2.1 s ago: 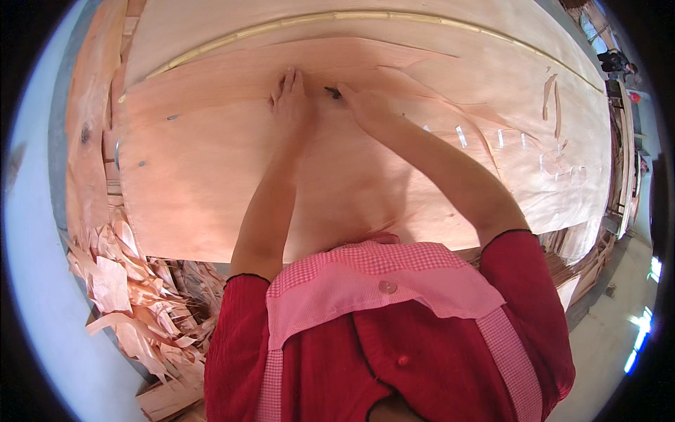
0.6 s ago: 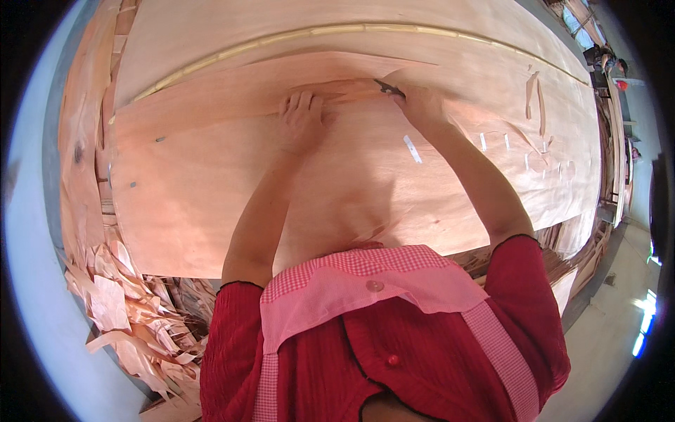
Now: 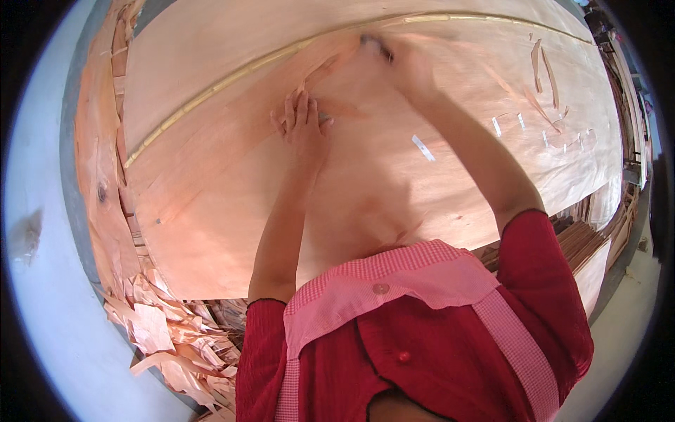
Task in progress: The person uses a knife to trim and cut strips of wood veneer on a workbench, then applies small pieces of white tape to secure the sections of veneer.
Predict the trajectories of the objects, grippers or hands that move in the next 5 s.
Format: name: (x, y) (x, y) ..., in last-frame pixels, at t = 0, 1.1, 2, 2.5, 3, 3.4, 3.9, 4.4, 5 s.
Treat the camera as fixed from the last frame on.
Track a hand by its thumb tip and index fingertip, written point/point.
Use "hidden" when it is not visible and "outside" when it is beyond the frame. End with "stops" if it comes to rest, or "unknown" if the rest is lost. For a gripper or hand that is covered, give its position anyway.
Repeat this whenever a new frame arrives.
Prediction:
black utility knife: (382, 49) (395, 87) (331, 97) (360, 72) (350, 91) (348, 93) (341, 108) (360, 117) (360, 117)
long wide veneer strip: (272, 90) (237, 103) stops
leaf-shaped veneer patch: hidden (362, 88) (317, 115) (326, 114) (319, 113) (322, 113) (311, 118) stops
left hand: (324, 119)/(317, 105) (318, 118)/(313, 115) (316, 142)/(305, 124) (316, 140)/(303, 122) (315, 139)/(302, 121) (314, 138)/(304, 122) (316, 133)/(307, 116) (213, 247)/(204, 233) (197, 296)/(188, 284)
right hand: (372, 55)/(372, 42) (377, 98)/(382, 97) (336, 109)/(335, 100) (351, 88)/(357, 83) (350, 109)/(358, 102) (349, 108)/(355, 99) (349, 121)/(358, 94) (398, 239)/(416, 223) (288, 306)/(293, 296)

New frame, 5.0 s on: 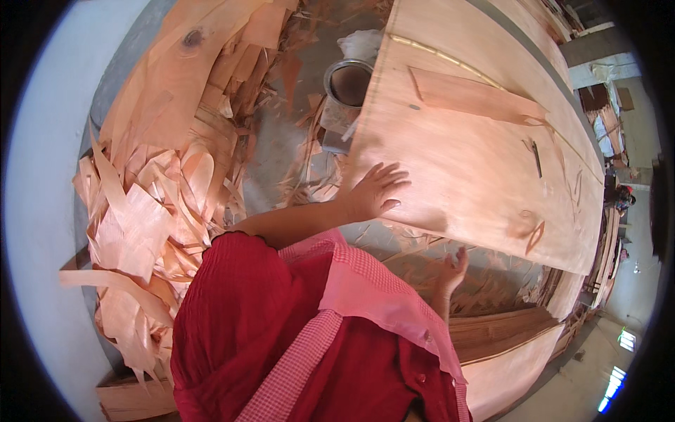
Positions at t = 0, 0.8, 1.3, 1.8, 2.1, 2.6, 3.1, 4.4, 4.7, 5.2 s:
white tape strip: hidden (357, 124) (430, 241) (499, 273) (525, 254) (534, 169) (520, 141) (537, 148) (534, 149) (534, 155)
left hand: (394, 205)/(405, 183) (355, 140)/(351, 141) (414, 247)/(431, 242) (503, 184)/(514, 169) (512, 145)/(517, 133) (505, 143)/(506, 135) (504, 145)/(505, 137) (517, 155)/(521, 144) (517, 151)/(523, 140) (521, 159)/(524, 149)
right hand: (450, 255)/(462, 246) (358, 173)/(360, 170) (417, 247)/(421, 240) (490, 276)/(489, 276) (518, 259)/(516, 260) (528, 173)/(525, 176) (514, 143)/(511, 147) (529, 151)/(528, 154) (526, 150)/(527, 155) (531, 159)/(531, 162)

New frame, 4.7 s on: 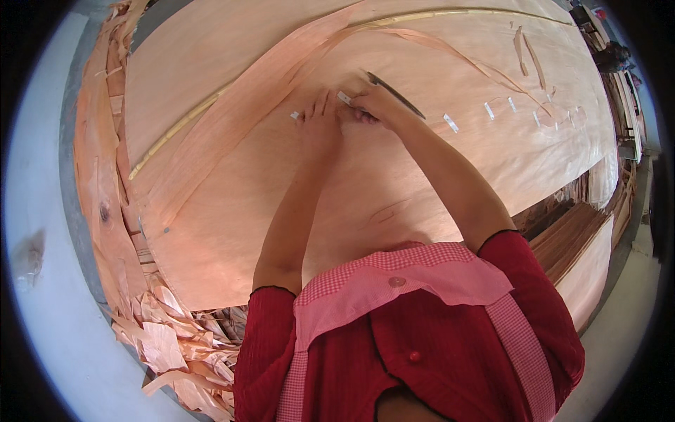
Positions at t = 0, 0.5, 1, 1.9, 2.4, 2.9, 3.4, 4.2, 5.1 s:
black utility knife: (398, 95) (390, 90) (398, 94) (246, 219) (218, 222) (213, 168) (188, 189) (172, 193) (234, 175)
long wide veneer strip: (241, 108) (241, 108) (252, 81) (205, 201) (194, 200) (183, 201) (188, 200) (180, 205) (194, 195)
left hand: (334, 118)/(331, 95) (349, 123)/(346, 102) (253, 98)/(244, 86) (182, 231)/(170, 209) (162, 223)/(162, 208) (192, 214)/(186, 193) (188, 188)/(178, 179) (196, 182)/(162, 191) (200, 176)/(188, 166)
right hand: (349, 101)/(353, 109) (370, 105)/(374, 108) (402, 110)/(404, 101) (253, 232)/(253, 230) (214, 220)/(220, 219) (208, 161)/(208, 160) (196, 182)/(198, 175) (180, 183)/(175, 182) (236, 174)/(238, 166)

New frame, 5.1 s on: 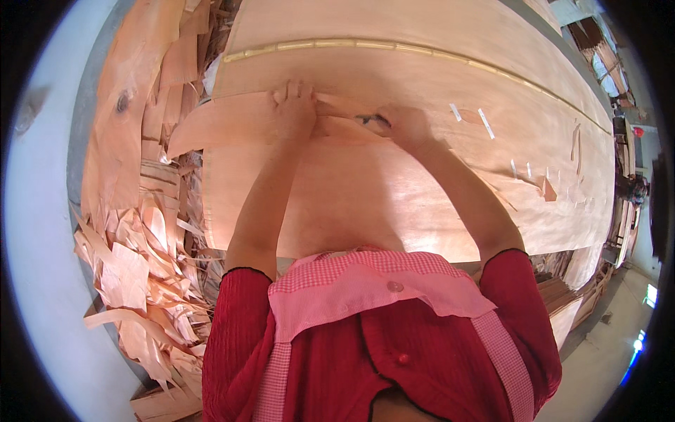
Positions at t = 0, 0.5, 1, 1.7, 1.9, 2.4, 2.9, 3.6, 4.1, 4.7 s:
black utility knife: (378, 120) (362, 152) (377, 189) (381, 182) (410, 165) (392, 103) (379, 91) (367, 76) (359, 90) (358, 89)
long wide veneer strip: (290, 118) (280, 130) (283, 160) (277, 207) (288, 200) stops
leaf-shaped veneer patch: hidden hidden hidden (365, 187) (389, 164) (368, 101) (355, 98) (328, 104) stops
left hand: (316, 102)/(307, 86) (300, 123)/(297, 92) (230, 141)/(236, 137) (248, 189)/(252, 187) (301, 169)/(306, 165) (321, 105)/(316, 100) (263, 77)/(259, 72) (313, 123)/(307, 102) stops
right hand: (376, 121)/(379, 114) (368, 153)/(369, 140) (378, 190)/(374, 178) (381, 184)/(379, 175) (402, 168)/(405, 159) (382, 117)/(384, 114) (366, 107)/(371, 105) (356, 91)/(362, 88) (351, 105)/(361, 100) (350, 103)/(362, 101)

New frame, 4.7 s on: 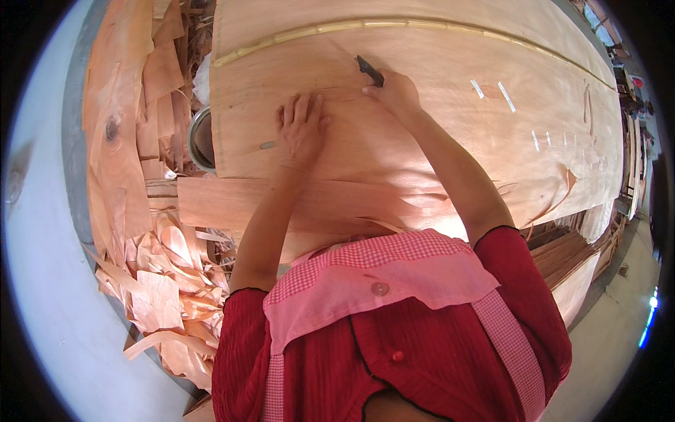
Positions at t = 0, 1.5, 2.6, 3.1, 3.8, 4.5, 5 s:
black utility knife: (371, 73) (355, 99) (367, 102) stops
long white tape strip: hidden hidden hidden hidden (192, 154) (177, 90) (174, 154)
left hand: (328, 119)/(322, 96) (342, 120)/(326, 97) (213, 101)/(214, 94) (232, 85)/(233, 81) (188, 151)/(193, 143) (170, 97)/(172, 68) (167, 142)/(173, 141)
right hand: (365, 89)/(377, 84) (373, 113)/(374, 85) (306, 217)/(306, 206) (267, 206)/(272, 194) (193, 169)/(201, 157) (208, 152)/(212, 148) (187, 171)/(185, 159)

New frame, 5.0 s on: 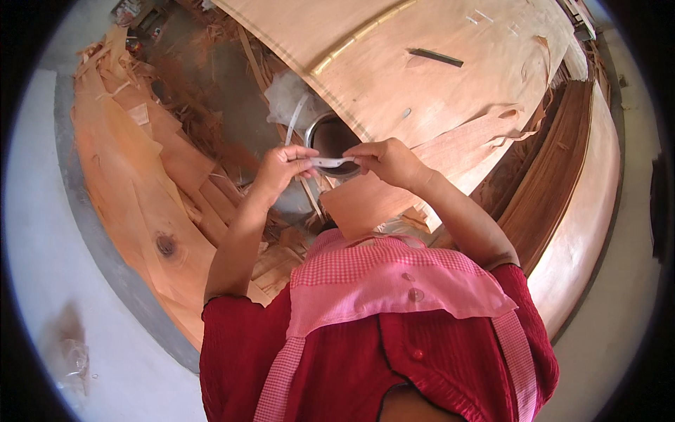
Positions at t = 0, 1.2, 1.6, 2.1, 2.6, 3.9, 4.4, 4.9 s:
long white tape strip: (330, 161) (194, 172) (408, 205) (511, 172) (515, 105) (447, 59) (425, 62) (431, 71)
left hand: (311, 158)/(314, 156) (169, 176)/(174, 177) (400, 200)/(400, 199) (466, 170)/(469, 148) (450, 158)/(453, 139) (426, 78)/(418, 63) (419, 74)/(416, 55) (414, 84)/(403, 63)
right hand: (363, 163)/(351, 155) (329, 186)/(329, 151) (404, 227)/(390, 206) (513, 178)/(505, 179) (520, 108)/(513, 107) (450, 62)/(446, 64) (427, 62)/(430, 70) (437, 70)/(437, 77)

